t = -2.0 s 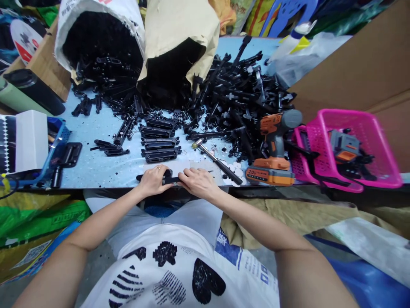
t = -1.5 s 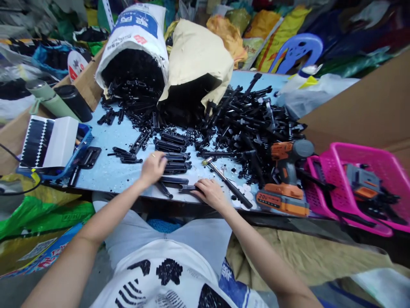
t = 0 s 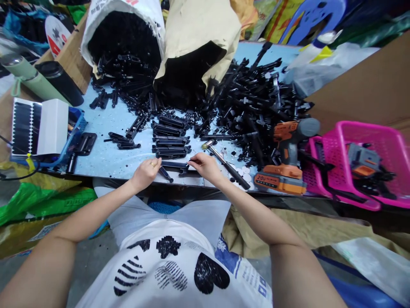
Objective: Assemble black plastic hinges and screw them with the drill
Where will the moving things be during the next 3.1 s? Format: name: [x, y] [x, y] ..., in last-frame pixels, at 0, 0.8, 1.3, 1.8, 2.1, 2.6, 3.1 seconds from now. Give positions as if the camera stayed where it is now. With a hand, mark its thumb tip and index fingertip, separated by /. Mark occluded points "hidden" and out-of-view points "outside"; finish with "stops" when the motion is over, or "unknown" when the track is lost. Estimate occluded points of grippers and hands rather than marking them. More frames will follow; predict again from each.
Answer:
black plastic hinge body: [174, 165] [167, 169] [166, 170] [166, 172] [165, 174] [176, 173] [174, 173]
long black plastic hinge arm: [193, 174] [193, 174] [193, 174] [193, 174] [193, 174] [190, 187] [190, 179]
short black plastic hinge lever: [165, 175] [163, 172] [163, 172] [162, 172] [161, 173] [175, 178] hidden
left hand: [157, 164]/[162, 160] [166, 175]/[163, 178] [168, 176]/[163, 180] [168, 177]/[164, 180] [168, 176]/[164, 180] [171, 180]/[173, 170] [176, 167]/[170, 169]
right hand: [188, 162]/[191, 163] [159, 169]/[153, 159] [162, 168]/[156, 157] [161, 171]/[156, 160] [160, 172]/[156, 162] [192, 186]/[200, 170] [194, 181]/[204, 177]

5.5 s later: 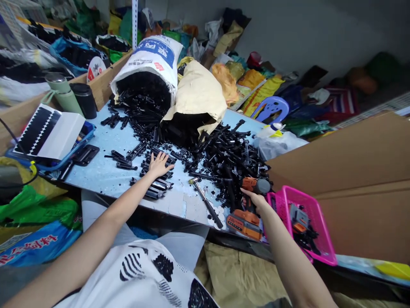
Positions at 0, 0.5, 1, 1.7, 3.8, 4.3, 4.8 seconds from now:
orange and grey cordless drill: [250, 207] hidden hidden [170, 152] [204, 153] [201, 161] hidden
left hand: [175, 166]/[169, 156] [182, 176]/[175, 162] [182, 178]/[175, 162] [176, 189]/[170, 172] [170, 166]/[172, 159] [169, 166]/[171, 158] [167, 188]/[166, 174]

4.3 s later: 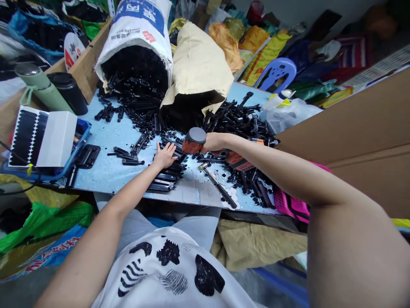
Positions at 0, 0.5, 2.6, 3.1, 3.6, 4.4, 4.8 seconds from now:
orange and grey cordless drill: [213, 148] hidden [224, 189] [270, 183] [267, 191] [261, 180] [260, 183]
bunch of assembled black hinges: [168, 169] [166, 165] [168, 164] [171, 161] stops
left hand: [177, 156]/[177, 147] [179, 180]/[174, 165] [173, 187]/[174, 179] [175, 185]/[174, 184] [175, 186]/[174, 184] [158, 186]/[157, 181] [156, 183]/[154, 178]

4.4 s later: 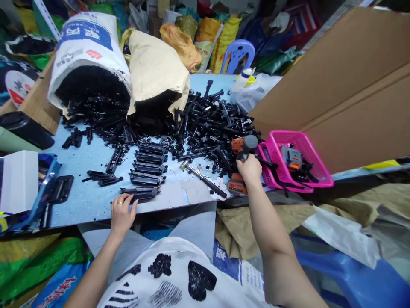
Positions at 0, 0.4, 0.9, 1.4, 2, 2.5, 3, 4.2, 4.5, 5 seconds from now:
bunch of assembled black hinges: [148, 171] [147, 171] [146, 172] [147, 175] [148, 192] outside hidden hidden hidden hidden
black plastic hinge body: hidden hidden hidden hidden hidden hidden hidden [131, 133] [164, 177] [172, 185]
short black plastic hinge lever: hidden hidden hidden hidden hidden hidden hidden [117, 191] [138, 190] [147, 199]
left hand: [136, 201]/[134, 195] [134, 197]/[132, 193] [127, 198]/[126, 195] [138, 204]/[142, 206] [138, 201]/[140, 195] outside outside [122, 187]/[118, 191] [138, 191]/[138, 193] [148, 200]/[147, 201]
right hand: [238, 161]/[247, 158] [236, 162]/[244, 160] [220, 151]/[230, 144] [152, 156]/[147, 150] [148, 182]/[148, 171] outside outside [134, 139]/[137, 137] [160, 185]/[159, 175] [171, 192]/[171, 179]

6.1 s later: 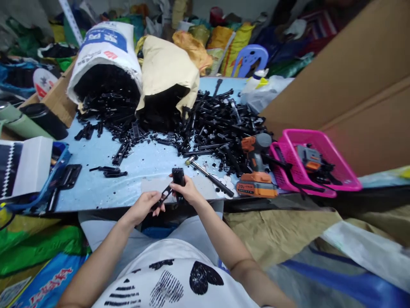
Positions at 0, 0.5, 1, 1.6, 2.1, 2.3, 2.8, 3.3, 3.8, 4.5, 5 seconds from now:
black plastic hinge body: [178, 181] [403, 180] [261, 186] [171, 190] [171, 188] [169, 189] [169, 184] [165, 182] [162, 180] [154, 188] [151, 189]
short black plastic hinge lever: [115, 174] [115, 174] [116, 173] [118, 174] [156, 186] [156, 186] [159, 184] [159, 179] hidden hidden hidden
left hand: [163, 192]/[166, 196] [173, 202]/[173, 195] [128, 180]/[130, 173] [119, 179]/[116, 178] [157, 183]/[160, 180] [156, 188]/[157, 176] [158, 189]/[161, 180] [156, 183]/[159, 172] [153, 178]/[157, 171] [159, 190]/[161, 182] [170, 202]/[166, 185]
right hand: [168, 185]/[169, 177] [358, 168]/[380, 174] unknown

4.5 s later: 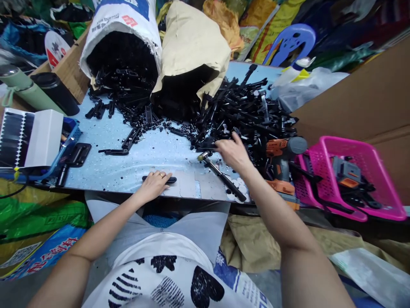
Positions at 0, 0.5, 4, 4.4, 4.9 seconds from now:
long black plastic hinge arm: hidden [182, 189] [192, 182] stops
left hand: [167, 182]/[170, 174] [178, 197]/[175, 178] [140, 171]/[137, 167] [143, 171]/[141, 168] [150, 169]/[147, 166]
right hand: [216, 151]/[211, 149] [182, 191]/[185, 187] unknown

